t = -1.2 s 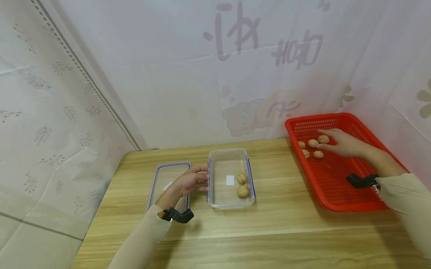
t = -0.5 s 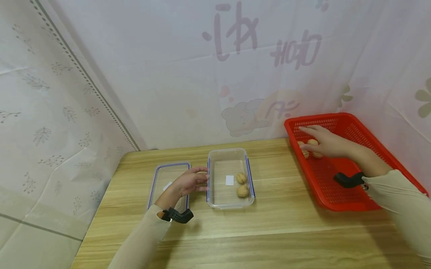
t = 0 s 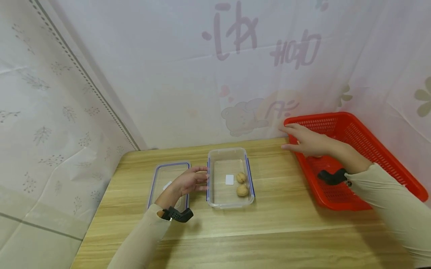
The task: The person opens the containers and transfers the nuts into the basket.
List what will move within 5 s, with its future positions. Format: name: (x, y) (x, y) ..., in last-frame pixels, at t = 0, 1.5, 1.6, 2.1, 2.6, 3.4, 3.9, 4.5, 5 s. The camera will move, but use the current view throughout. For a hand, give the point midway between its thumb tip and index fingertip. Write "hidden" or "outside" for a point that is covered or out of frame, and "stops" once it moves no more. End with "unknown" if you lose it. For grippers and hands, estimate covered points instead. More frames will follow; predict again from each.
tan walnut: (241, 178) (241, 178) (241, 178) (241, 178) (241, 178) (241, 179) (236, 180) (234, 179) (226, 173)
right hand: (276, 139) (225, 158) (222, 159) (222, 166) (229, 172) (236, 180) (231, 180) (227, 181) (219, 175)

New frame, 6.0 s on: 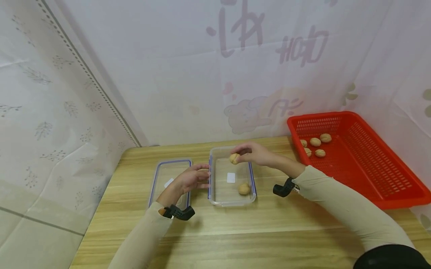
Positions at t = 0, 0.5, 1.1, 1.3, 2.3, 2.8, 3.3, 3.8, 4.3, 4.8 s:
tan walnut: (235, 158) (253, 147) (292, 131) (301, 130) (332, 138) (332, 147) (333, 152) stops
right hand: (228, 157) (248, 146) (287, 129) (298, 127) (328, 135) (329, 144) (330, 150) (330, 151) (329, 150) (332, 145)

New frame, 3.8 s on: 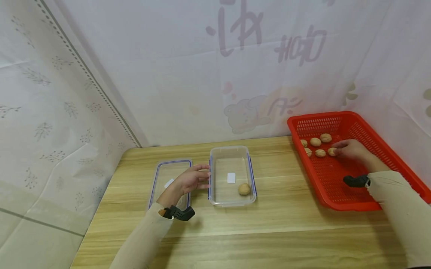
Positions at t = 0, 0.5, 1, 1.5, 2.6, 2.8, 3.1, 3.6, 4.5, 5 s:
right hand: (330, 151) (329, 150) (332, 145) (330, 134) (300, 135) (292, 136) (280, 139) (266, 144) (238, 154) (227, 162)

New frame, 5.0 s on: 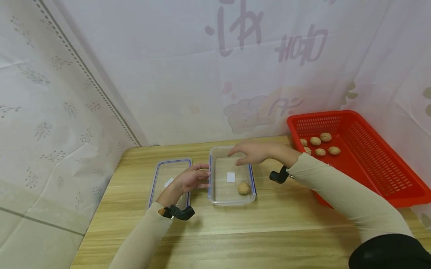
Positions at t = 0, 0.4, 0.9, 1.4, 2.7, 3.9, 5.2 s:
tan walnut: (244, 189) (244, 189) (244, 189) (243, 188) (236, 185) (229, 171) (250, 155)
right hand: (226, 161) (223, 173) (232, 185) (236, 188) (231, 186) (223, 173) (242, 156)

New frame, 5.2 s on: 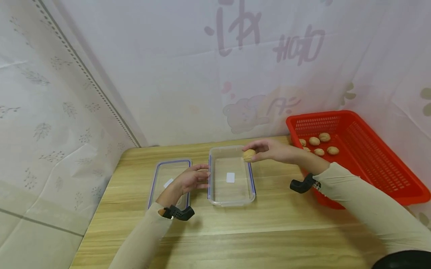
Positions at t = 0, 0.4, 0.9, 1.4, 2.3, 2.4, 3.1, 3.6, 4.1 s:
tan walnut: (249, 155) (262, 150) (287, 147) (309, 149) (317, 160) (316, 161) (313, 164) stops
right hand: (242, 156) (255, 150) (281, 148) (304, 148) (312, 161) (311, 162) (306, 166) (306, 164) (309, 158)

